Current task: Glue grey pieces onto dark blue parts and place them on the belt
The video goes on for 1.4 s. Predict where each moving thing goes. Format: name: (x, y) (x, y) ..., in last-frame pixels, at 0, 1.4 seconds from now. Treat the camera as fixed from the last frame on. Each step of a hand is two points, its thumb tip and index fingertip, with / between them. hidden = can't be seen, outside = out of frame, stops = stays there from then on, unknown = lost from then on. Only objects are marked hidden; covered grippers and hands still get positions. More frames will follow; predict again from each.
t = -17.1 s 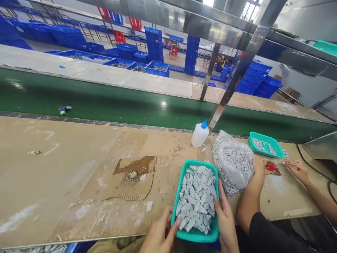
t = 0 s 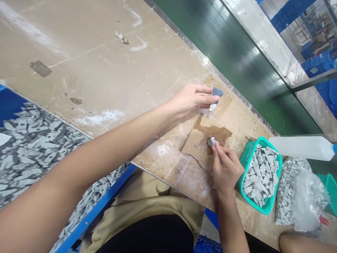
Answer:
dark blue part with pale tip: (215, 97) (224, 144)
small grey piece: (212, 141) (229, 144)
left hand: (221, 99)/(220, 96) (222, 150)/(228, 145)
right hand: (216, 149)/(214, 142) (231, 152)/(236, 145)

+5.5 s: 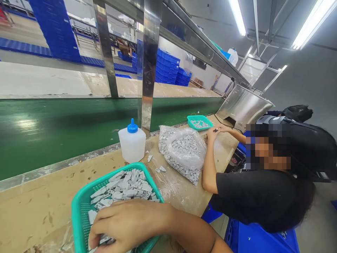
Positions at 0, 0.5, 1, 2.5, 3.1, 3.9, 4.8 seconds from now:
right hand: outside/(89, 252) outside outside unknown

